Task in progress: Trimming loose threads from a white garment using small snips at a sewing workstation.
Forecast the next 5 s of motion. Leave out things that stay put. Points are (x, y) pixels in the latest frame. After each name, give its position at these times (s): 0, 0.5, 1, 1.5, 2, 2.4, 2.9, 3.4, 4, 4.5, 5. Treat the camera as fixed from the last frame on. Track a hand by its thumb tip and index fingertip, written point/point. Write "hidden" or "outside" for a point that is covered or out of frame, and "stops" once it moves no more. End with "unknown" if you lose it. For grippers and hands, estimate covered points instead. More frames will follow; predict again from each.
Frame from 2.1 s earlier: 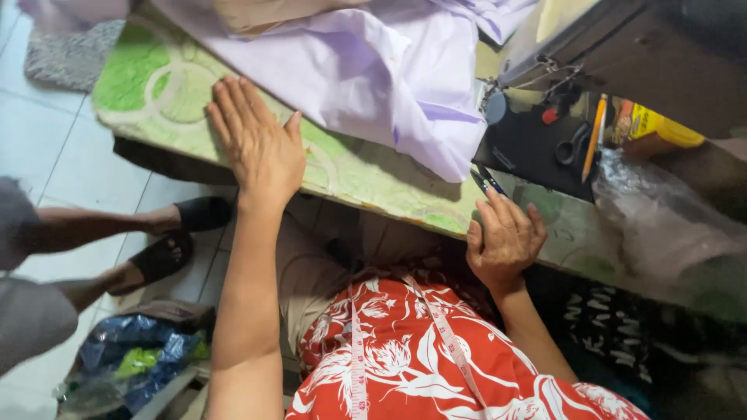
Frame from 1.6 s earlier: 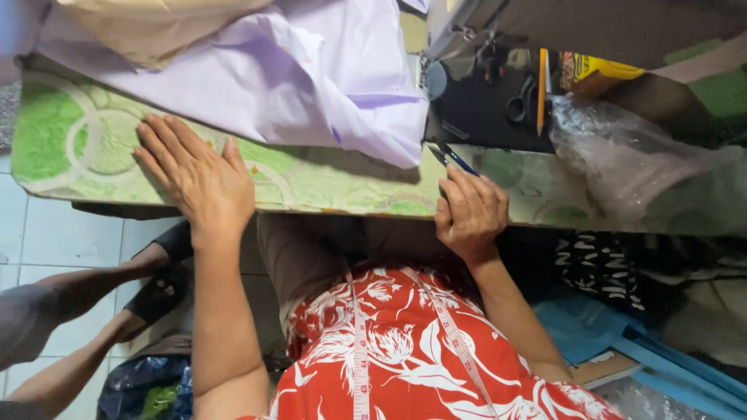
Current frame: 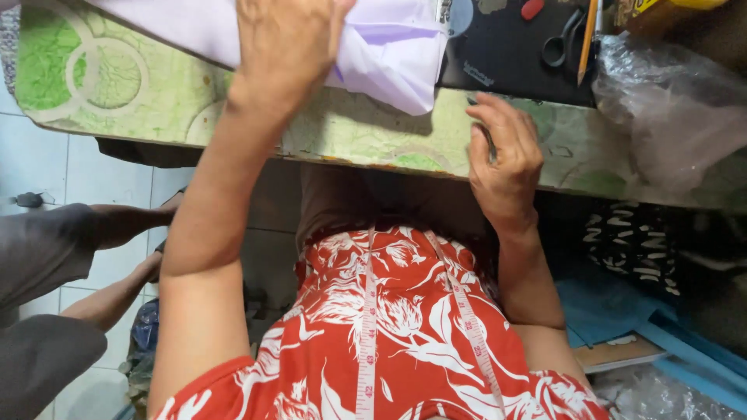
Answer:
white garment: (368, 47) (328, 57) (360, 54) (362, 63) (354, 81) (357, 90) (348, 109) (346, 132) (352, 128) (359, 131) (350, 120)
left hand: (354, 1)/(313, 22) (246, 85)/(241, 71) (257, 31)/(251, 31) (291, 87)/(278, 49) (286, 111)/(270, 79) (291, 125)/(259, 69) (296, 162)/(274, 126) (278, 180)/(278, 187) (303, 143)/(298, 133) (316, 112)/(321, 108) (341, 139)/(288, 113)
right hand: (482, 124)/(470, 111) (417, 90)/(408, 78) (502, 90)/(491, 80) (462, 119)/(501, 79) (454, 143)/(469, 134) (475, 119)/(476, 114) (465, 173)/(467, 163) (445, 196)/(438, 194) (446, 263)/(423, 271) (390, 138)/(393, 136) (388, 127)/(382, 104)

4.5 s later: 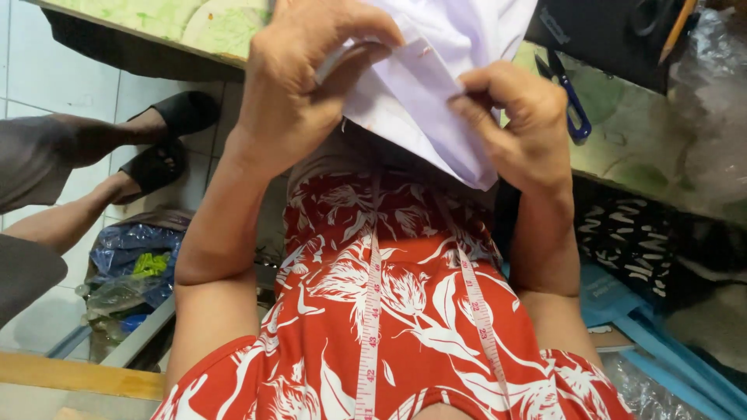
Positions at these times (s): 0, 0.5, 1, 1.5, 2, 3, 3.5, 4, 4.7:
white garment: (426, 82) (421, 65) (431, 50) (459, 19) (460, 18) (436, 4) (435, 4) (444, 5) (426, 23)
blue thread snips: (567, 98) (567, 98) (567, 98) (590, 90) (597, 87) (432, 52) (418, 50) (413, 51) (458, 60)
left hand: (381, 44)/(394, 41) (404, 88)/(344, 38) (381, 49)/(387, 7) (396, 52)/(389, 33) (409, 46)/(410, 25) (395, 35)/(372, 2) (389, 38)/(365, 5) (391, 50)/(375, 17) (378, 54)/(387, 33)
right hand: (452, 96)/(456, 95) (456, 82)/(462, 51) (439, 14)/(437, 8) (568, 81)/(591, 54) (611, 87)/(607, 75) (426, 56)/(431, 39) (418, 47)/(421, 35) (415, 52)/(418, 33) (408, 45)/(418, 24)

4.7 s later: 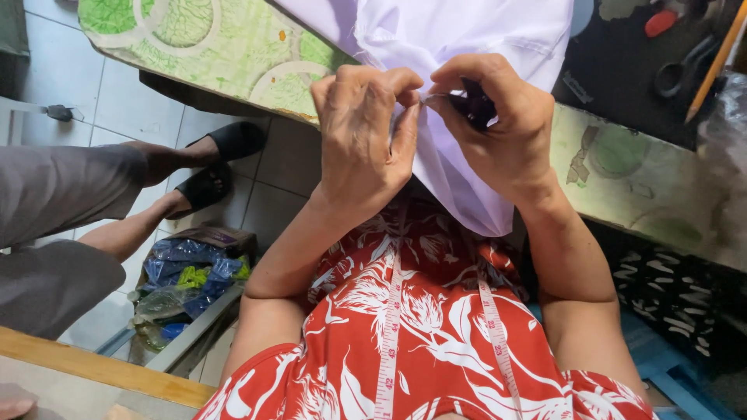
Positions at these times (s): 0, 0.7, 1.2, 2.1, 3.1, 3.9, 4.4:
white garment: (449, 76) (448, 85) (457, 62) (464, 67) (451, 117) hidden hidden
blue thread snips: (475, 105) (512, 52) (443, 91) (440, 98) (513, 56) (634, 165) (634, 165)
left hand: (409, 99)/(417, 84) (420, 86)/(431, 77) (420, 89)/(428, 69) (423, 100)/(433, 79) (401, 110)/(408, 88) unknown
right hand: (435, 92)/(442, 77) (460, 49)/(496, 19) (446, 93)/(454, 83) (447, 96)/(451, 88) (484, 59)/(490, 47) (524, 172)/(580, 131) (472, 151)/(491, 113)

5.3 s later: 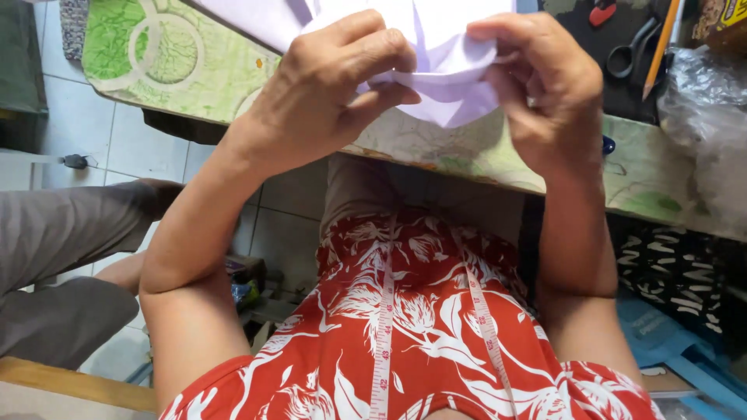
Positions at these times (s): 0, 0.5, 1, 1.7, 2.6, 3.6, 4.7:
white garment: (432, 52) (382, 29) (375, 43) (355, 46) (386, 61) (409, 79) (400, 88)
left hand: (424, 91)/(408, 72) (320, 67)/(372, 56) (337, 118)/(318, 116) (396, 115)/(371, 83) (408, 127)/(395, 119) (414, 146)/(405, 142) (405, 149)/(403, 135)
right hand: (491, 61)/(472, 41) outside (497, 7)/(473, 9) (398, 97)/(378, 53) (437, 100)/(441, 83) (455, 127)/(456, 110) (462, 100)/(464, 78)

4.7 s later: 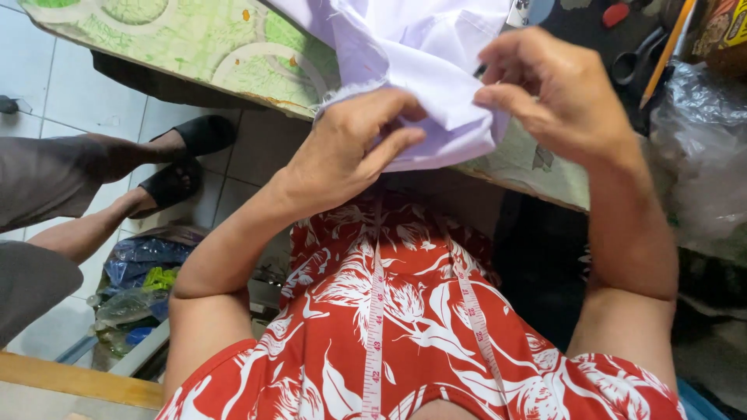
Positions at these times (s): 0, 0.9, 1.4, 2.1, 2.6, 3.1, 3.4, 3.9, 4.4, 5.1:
white garment: (420, 70) (448, 67) (426, 64) (424, 68) (421, 57) (388, 69) (391, 72) (404, 56) (409, 55) (415, 66)
small razor blade: hidden (554, 80) (554, 80) (533, 84) (475, 58) (374, 12) outside (385, 18) (392, 8) outside
left hand: (422, 137)/(420, 121) (432, 44)/(438, 24) (405, 78)/(409, 19) (381, 47)/(378, 29) (385, 72)/(389, 46) (360, 49)/(342, 24) (375, 60)/(355, 39) (356, 52)/(369, 41) (372, 42)/(366, 43) (367, 44)/(367, 45)
right hand: (479, 90)/(486, 67) (397, 198)/(415, 182) (449, 149)/(433, 122) (543, 88)/(556, 85) (403, 144)/(405, 146) (391, 30)/(400, 6) (394, 32)/(380, 14) (399, 46)/(405, 41) (387, 47)/(395, 43) (401, 21)/(411, 32)

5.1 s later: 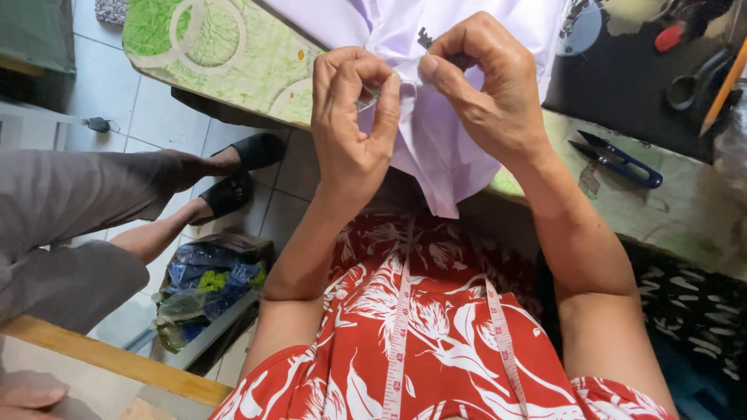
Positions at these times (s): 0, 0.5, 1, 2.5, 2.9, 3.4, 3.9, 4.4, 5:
white garment: (438, 99) (440, 103) (420, 100) (426, 108) (424, 108) (422, 110) (419, 106) (416, 108) (423, 115)
small razor blade: (427, 41) (426, 32) (412, 72) (403, 87) (404, 90) (412, 89) (457, 92) (433, 92) (410, 92)
left hand: (392, 82)/(391, 83) (416, 114)/(382, 80) (383, 82)/(353, 61) (403, 99)/(403, 73) (407, 101)/(406, 70) (405, 103)/(401, 67) (401, 104)/(379, 76) (395, 96)/(384, 73) (404, 95)/(405, 86)
right hand: (427, 58)/(436, 67) (429, 49)/(433, 57) (422, 83)/(431, 66) (410, 85)/(421, 75) (414, 90)/(421, 79) (429, 94)/(431, 78) (440, 100)/(439, 94) (421, 103)/(405, 84) (428, 92)/(410, 77)

